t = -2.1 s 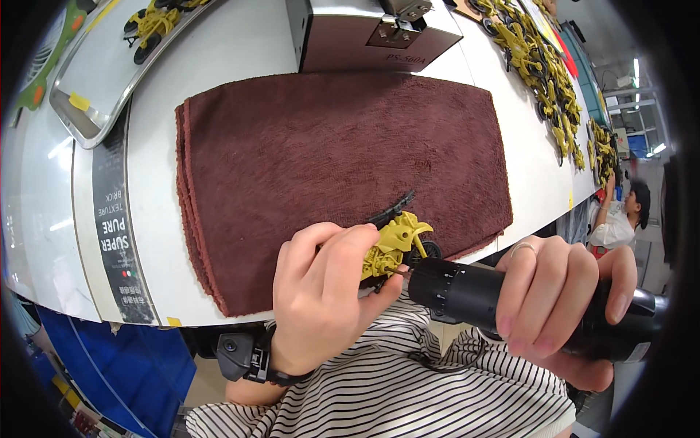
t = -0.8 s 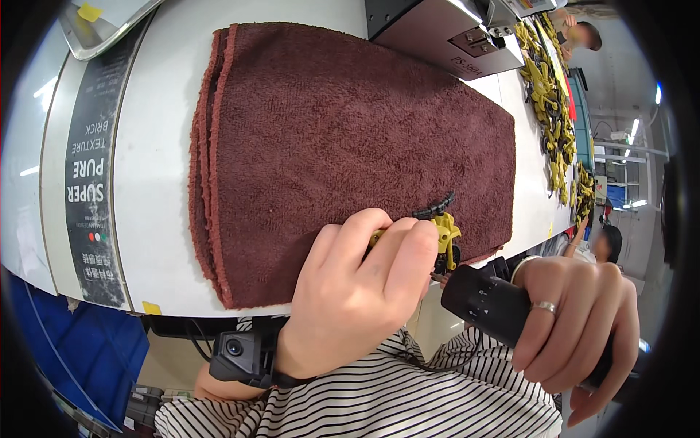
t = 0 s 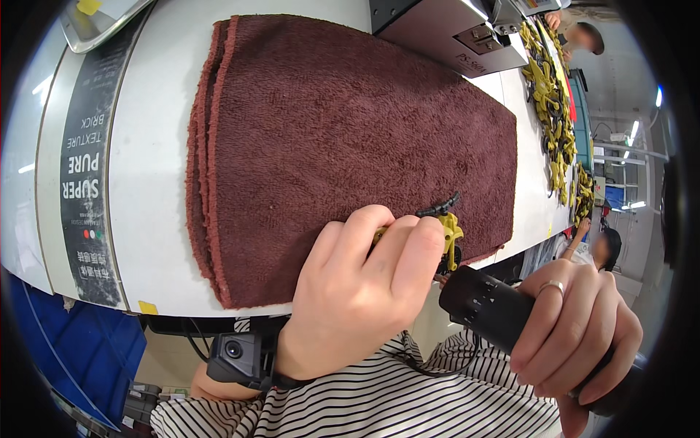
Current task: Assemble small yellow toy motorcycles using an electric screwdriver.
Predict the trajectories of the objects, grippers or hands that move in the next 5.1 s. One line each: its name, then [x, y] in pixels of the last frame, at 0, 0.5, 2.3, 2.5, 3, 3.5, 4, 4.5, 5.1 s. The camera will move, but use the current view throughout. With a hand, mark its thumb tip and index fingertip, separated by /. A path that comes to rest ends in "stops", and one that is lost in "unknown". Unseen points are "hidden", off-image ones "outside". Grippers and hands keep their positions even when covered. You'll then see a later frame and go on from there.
black electric screwdriver: [534, 332] [533, 332] [521, 350] [517, 365] [498, 379] [502, 378] [574, 286] [546, 297] [536, 305]
yellow toy motorcycle: [424, 241] [424, 240] [392, 242] [396, 240] [402, 234] [407, 235] [408, 239] [401, 241] [402, 238]
left hand: [413, 266]/[424, 225] [415, 268]/[425, 226] [426, 257]/[458, 225] [431, 257]/[460, 225] [439, 262]/[460, 222] [442, 269]/[458, 223] [439, 275]/[460, 232] stops

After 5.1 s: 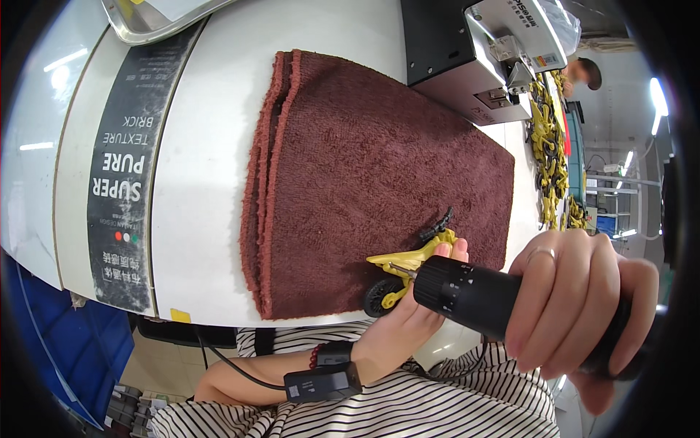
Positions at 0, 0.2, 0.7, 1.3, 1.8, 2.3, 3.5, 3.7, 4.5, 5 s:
black electric screwdriver: [527, 312] [523, 328] [516, 335] [518, 338] [590, 303] [580, 283] [571, 288] [558, 251] [571, 220] [561, 220]
yellow toy motorcycle: [409, 263] [419, 265] [416, 262] [412, 259] [412, 259] [438, 352] hidden hidden hidden hidden
left hand: [443, 297]/[461, 264] [447, 294]/[466, 260] [449, 293]/[462, 259] [446, 299]/[465, 263] [446, 317]/[475, 269] [423, 329]/[450, 353] [297, 379]/[306, 375] [499, 416]/[515, 394] [557, 335]/[545, 325] [525, 152]/[546, 139]
right hand: [569, 408]/[612, 345] outside/[584, 415] unknown

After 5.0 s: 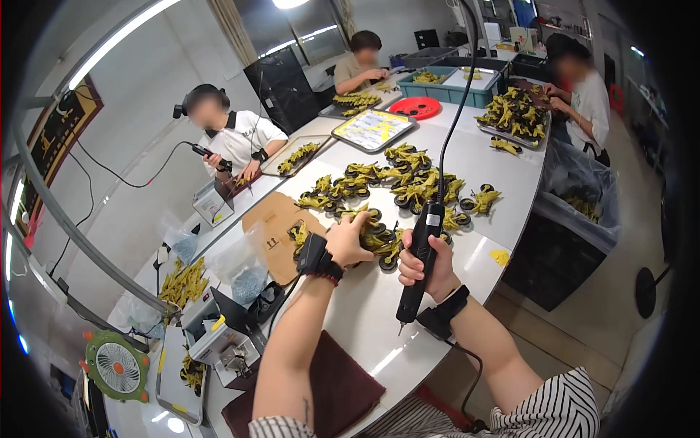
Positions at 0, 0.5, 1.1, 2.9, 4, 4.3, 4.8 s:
black electric screwdriver: [421, 263] [422, 265] [404, 327] [277, 421] [351, 401] [364, 397] [377, 392]
yellow toy motorcycle: [359, 222] [305, 243] [320, 422] [329, 420] outside outside [327, 434]
yellow toy motorcycle: hidden [336, 261] [359, 304] stops
left hand: [369, 257]/[367, 218] [309, 257]/[302, 236] outside/[301, 407] [341, 433]/[323, 421] outside outside outside/[310, 432]
right hand: [433, 234]/[410, 244] [437, 237]/[411, 247] [433, 292]/[408, 280] [259, 437]/[270, 414] [354, 409]/[352, 370] [378, 420]/[363, 359] [394, 416]/[373, 336]

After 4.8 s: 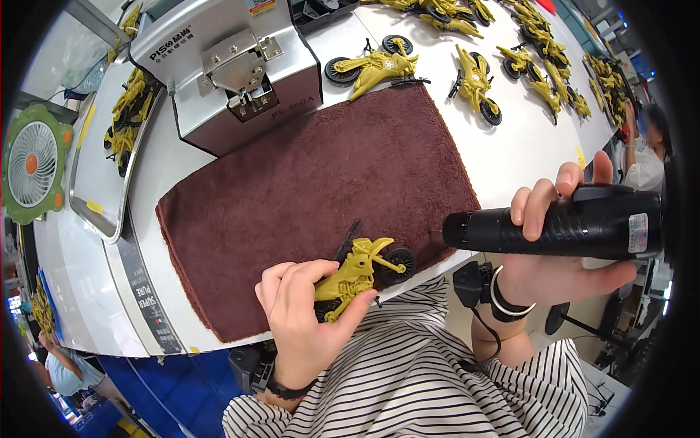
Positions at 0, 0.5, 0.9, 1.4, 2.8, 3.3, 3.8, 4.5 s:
black electric screwdriver: [552, 227] [550, 260] [549, 259] [548, 255] [581, 271] [581, 273] [578, 288] [521, 300]
yellow toy motorcycle: [377, 68] [377, 68] [377, 68] [377, 68] [377, 68] [410, 78] [416, 60] [328, 253]
left hand: [361, 294]/[330, 270] [358, 302]/[337, 271] [355, 303]/[335, 266] [343, 319]/[323, 273] [406, 149]/[427, 98] [428, 94]/[401, 52] [425, 98]/[425, 80] [333, 286]/[307, 249]
right hand: [630, 280]/[589, 139] [592, 329]/[603, 204] [592, 315]/[598, 204] [597, 293]/[597, 199] [608, 303]/[610, 236] [612, 303]/[617, 245] [614, 324]/[625, 263] [590, 358]/[625, 268]

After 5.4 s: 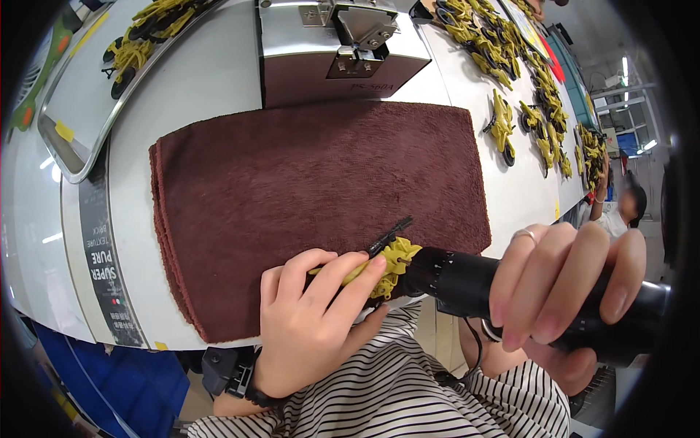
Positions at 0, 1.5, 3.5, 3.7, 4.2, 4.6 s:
black electric screwdriver: [530, 298] [580, 314] [568, 314] [564, 309] [554, 312] [542, 323]
yellow toy motorcycle: [500, 126] [500, 126] [540, 127] [426, 270] [389, 281] [395, 280]
left hand: [373, 310]/[378, 266] [373, 303]/[377, 266] [534, 116]/[516, 111] [415, 251]/[401, 247] [388, 314]/[378, 279] [391, 315]/[384, 280]
right hand: [551, 380]/[615, 295] [620, 373]/[652, 295] [585, 334]/[590, 306] [591, 331]/[595, 300] [586, 355]/[607, 300] [561, 389]/[600, 330]

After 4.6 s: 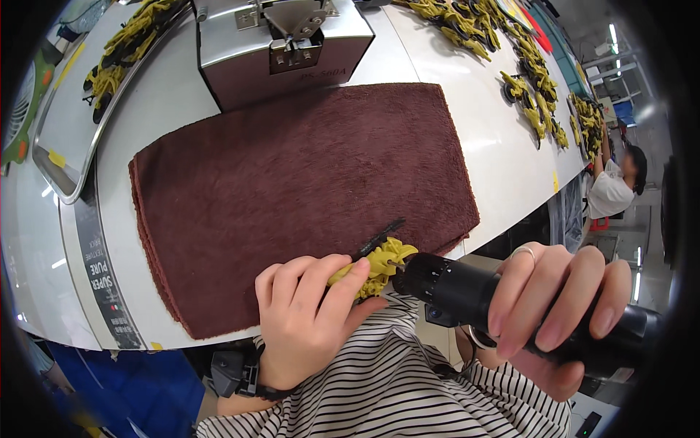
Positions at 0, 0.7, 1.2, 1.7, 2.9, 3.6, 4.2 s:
black electric screwdriver: [525, 310] [523, 312] [507, 322] [511, 303] [476, 279] [524, 274] [515, 281]
yellow toy motorcycle: [374, 268] [361, 276] [351, 274] [354, 275] [332, 268] [361, 261] [373, 261]
left hand: [374, 305]/[359, 268] [380, 303]/[367, 266] [382, 298]/[365, 264] [383, 300]/[369, 265] [389, 302]/[369, 267] [379, 300]/[359, 268] [377, 303]/[355, 268]
right hand: [551, 391]/[600, 318] [530, 402]/[581, 340] [513, 421]/[566, 357] [523, 401]/[567, 342] [526, 379]/[573, 295] [590, 350]/[627, 275] [562, 375]/[604, 308]

